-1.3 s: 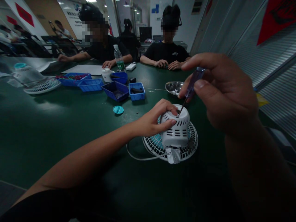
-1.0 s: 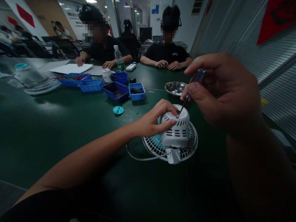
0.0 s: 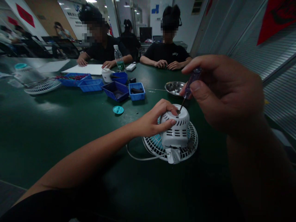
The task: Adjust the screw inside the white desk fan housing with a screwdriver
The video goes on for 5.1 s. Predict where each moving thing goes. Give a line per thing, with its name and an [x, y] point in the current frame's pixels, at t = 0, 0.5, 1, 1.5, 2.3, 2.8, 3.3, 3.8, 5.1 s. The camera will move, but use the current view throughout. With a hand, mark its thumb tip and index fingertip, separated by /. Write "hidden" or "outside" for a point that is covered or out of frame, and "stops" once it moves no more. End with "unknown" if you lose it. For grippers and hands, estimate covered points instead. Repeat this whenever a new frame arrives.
right hand: [188, 86]/[177, 73] [185, 87]/[179, 74] [190, 87]/[177, 73] [185, 90]/[177, 70] [180, 90]/[177, 69] [180, 91]/[181, 67] [180, 91]/[177, 66] [179, 92]/[179, 71] [185, 90]/[175, 68]

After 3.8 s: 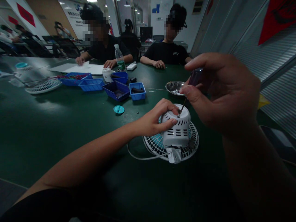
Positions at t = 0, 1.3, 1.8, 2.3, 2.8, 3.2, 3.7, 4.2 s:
right hand: [181, 91]/[181, 70] [186, 89]/[177, 67] [185, 91]/[178, 70] [186, 87]/[177, 68] [186, 87]/[178, 70] [184, 88]/[183, 76] stops

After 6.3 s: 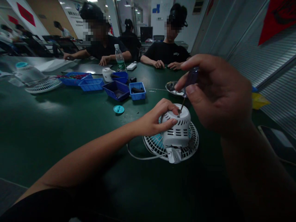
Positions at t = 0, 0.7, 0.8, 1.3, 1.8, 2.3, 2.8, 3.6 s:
purple-handled screwdriver: [188, 88] [189, 89] [188, 88] [187, 88] [190, 86] [196, 83] [205, 79] [207, 82]
left hand: [178, 123]/[177, 117] [177, 122]/[176, 117] [177, 122]/[176, 117] [177, 123]/[176, 117] [179, 124]/[177, 119] [178, 124]/[180, 120] [161, 104]/[163, 99] [128, 104]/[128, 103]
right hand: [185, 88]/[177, 70] [178, 94]/[178, 71] [181, 92]/[177, 70] [183, 91]/[176, 67] [179, 93]/[180, 65] [188, 82]/[191, 62] [198, 77]/[202, 56] [195, 77]/[200, 58]

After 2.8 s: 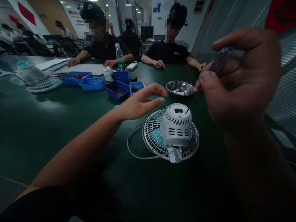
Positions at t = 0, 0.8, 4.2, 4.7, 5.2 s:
purple-handled screwdriver: [210, 76] [211, 79] hidden hidden [198, 117]
round turquoise knob: [117, 107] hidden [182, 110] stops
left hand: [162, 103]/[164, 97] [129, 103]/[129, 103] [185, 115]/[190, 108] [180, 105]/[188, 106] [178, 103]/[189, 105]

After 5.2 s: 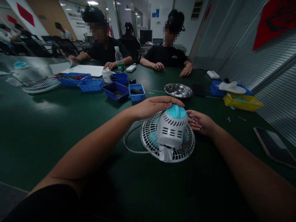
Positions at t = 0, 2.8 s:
left hand: [173, 105]/[183, 107] [179, 110]/[184, 110]

